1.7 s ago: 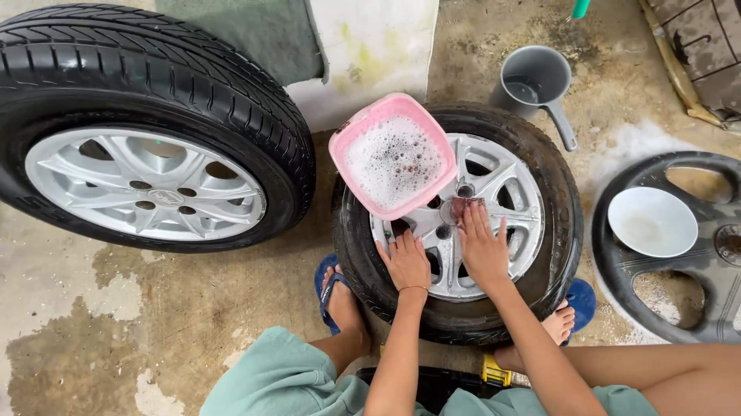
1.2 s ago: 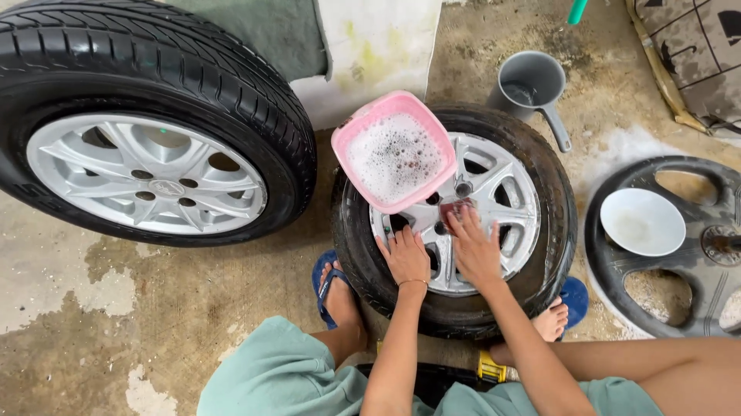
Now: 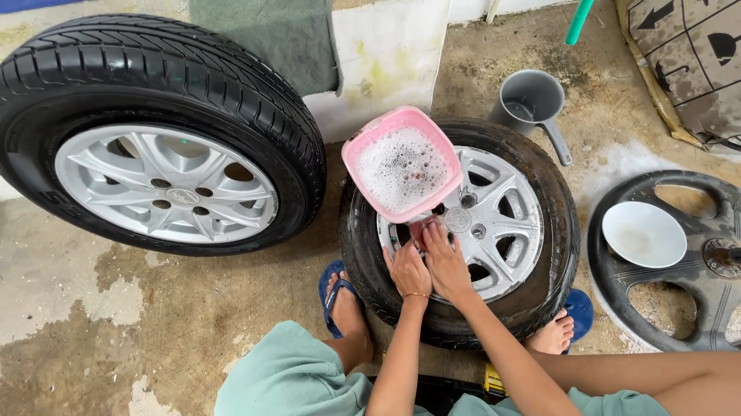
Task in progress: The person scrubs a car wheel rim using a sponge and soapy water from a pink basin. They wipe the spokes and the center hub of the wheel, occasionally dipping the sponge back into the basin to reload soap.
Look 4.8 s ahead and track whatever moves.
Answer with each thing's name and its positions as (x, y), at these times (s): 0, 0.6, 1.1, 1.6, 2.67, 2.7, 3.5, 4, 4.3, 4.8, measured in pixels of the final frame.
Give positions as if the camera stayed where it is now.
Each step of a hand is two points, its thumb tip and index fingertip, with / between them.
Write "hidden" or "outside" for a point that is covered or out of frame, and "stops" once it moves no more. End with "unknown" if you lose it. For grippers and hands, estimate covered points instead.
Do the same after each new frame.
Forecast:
red-brown sandpaper sheet with tan backing: (425, 230) (424, 225) (444, 208) (465, 188) (465, 197) (464, 197) (451, 205) (473, 186) (487, 182) (499, 186)
right hand: (429, 255)/(423, 229) (431, 244)/(421, 217) (435, 216)/(433, 196) (440, 202)/(445, 182) (444, 213)/(456, 190) (444, 216)/(456, 194) (447, 225)/(453, 201) (475, 182)/(476, 183) (487, 178)/(487, 177) (513, 170)/(493, 170)

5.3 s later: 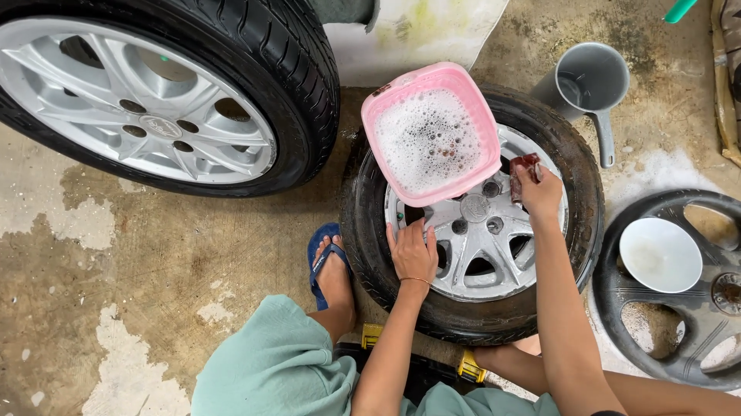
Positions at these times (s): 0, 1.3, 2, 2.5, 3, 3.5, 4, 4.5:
red-brown sandpaper sheet with tan backing: (523, 173) (496, 181) (496, 183) (489, 188) (493, 186) (494, 184) (499, 169) hidden
left hand: (431, 226)/(424, 222) (431, 227)/(423, 221) (431, 227)/(423, 223) (443, 227)/(420, 225) (451, 222)/(426, 229) stops
right hand: (509, 167)/(525, 167) (491, 185)/(500, 182) (499, 191)/(506, 190) (486, 190)/(492, 189) (494, 185)/(500, 189) (491, 190)/(496, 187) (501, 172)/(507, 178) (504, 172)/(510, 179)

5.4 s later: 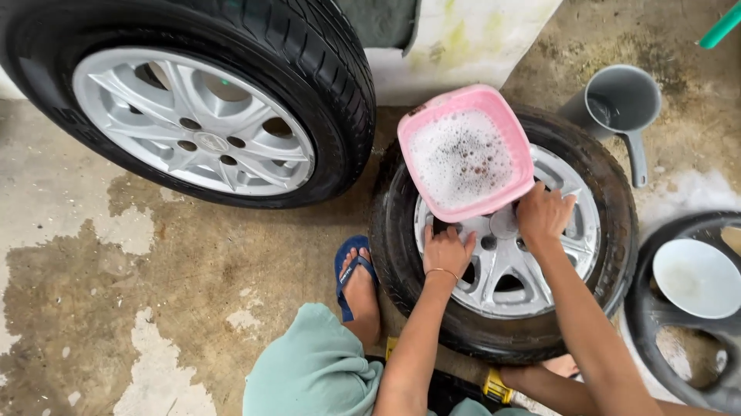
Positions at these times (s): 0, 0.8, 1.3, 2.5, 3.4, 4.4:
red-brown sandpaper sheet with tan backing: hidden hidden hidden hidden (509, 207) (465, 146)
left hand: (478, 233)/(455, 240) (478, 233)/(455, 242) (478, 233)/(455, 240) (477, 232)/(454, 240) (477, 233)/(454, 240) (456, 229)/(426, 213)
right hand: (536, 196)/(533, 204) (521, 203)/(523, 209) (539, 191)/(537, 202) (519, 202)/(518, 209) (493, 223)/(510, 193) (459, 146)/(464, 153)

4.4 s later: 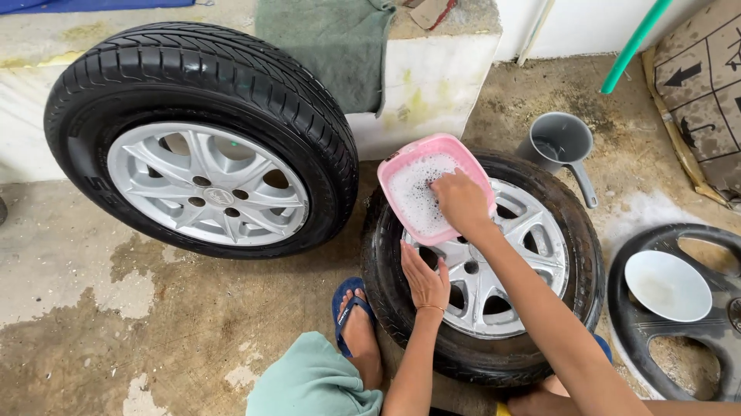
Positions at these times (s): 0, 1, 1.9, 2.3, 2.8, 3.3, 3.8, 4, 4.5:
red-brown sandpaper sheet with tan backing: (435, 185) (448, 169) (420, 196) (441, 212) (427, 175) (444, 160) (525, 216) (503, 242) (496, 240)
left hand: (438, 257)/(410, 244) (444, 257)/(416, 239) (447, 258)/(417, 239) (446, 257)/(416, 239) (447, 257)/(416, 239) (447, 256)/(417, 239) (455, 261)/(435, 253) stops
right hand: (431, 185)/(435, 191) (432, 162)/(428, 159) (405, 198)/(412, 196) (434, 214)/(419, 208) (422, 197)/(430, 194) (433, 158)/(430, 153) (521, 221)/(517, 204) (465, 260)/(487, 236) (469, 257)/(492, 232)

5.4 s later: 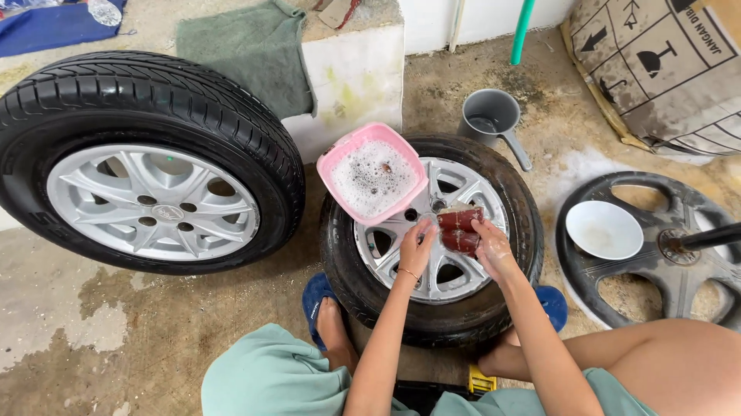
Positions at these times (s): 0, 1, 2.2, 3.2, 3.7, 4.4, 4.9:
red-brown sandpaper sheet with tan backing: (460, 230) (463, 247) (479, 213) (452, 239) (439, 256) (434, 238) (446, 225)
left hand: (437, 227)/(428, 222) (460, 230)/(458, 230) (451, 242)/(451, 240) (443, 240)/(434, 230) (435, 259)/(419, 248) (410, 244)/(408, 229) (419, 254)/(403, 242)
right hand: (472, 221)/(472, 218) (467, 224)/(465, 230) (517, 209)/(511, 214) (477, 235)/(487, 233) (449, 259)/(453, 261) (451, 234)/(444, 222) (473, 221)/(470, 210)

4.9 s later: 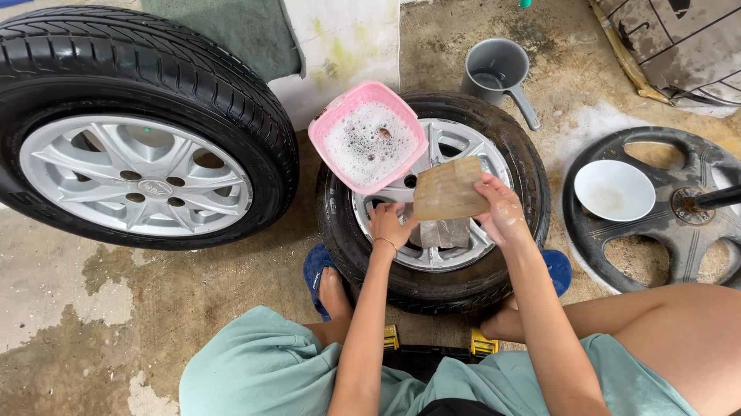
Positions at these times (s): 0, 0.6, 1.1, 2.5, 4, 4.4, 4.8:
red-brown sandpaper sheet with tan backing: (449, 191) (505, 222) (506, 226) (459, 219) (468, 209) (445, 215) (449, 216)
worn gray sandpaper sheet: (445, 233) (437, 225) (434, 217) (453, 221) (466, 210) (443, 220) (449, 217)
left hand: (421, 221)/(404, 210) (412, 222)/(398, 209) (415, 200)/(413, 195) (441, 199)/(451, 189) (446, 206)/(442, 188) (457, 215)/(452, 193) (431, 201)/(424, 188)
right hand: (477, 185)/(474, 174) (533, 218)/(548, 201) (485, 215)/(487, 216) (451, 192)/(454, 200) (483, 177)/(485, 194) (447, 195)/(456, 205) (460, 218)/(465, 210)

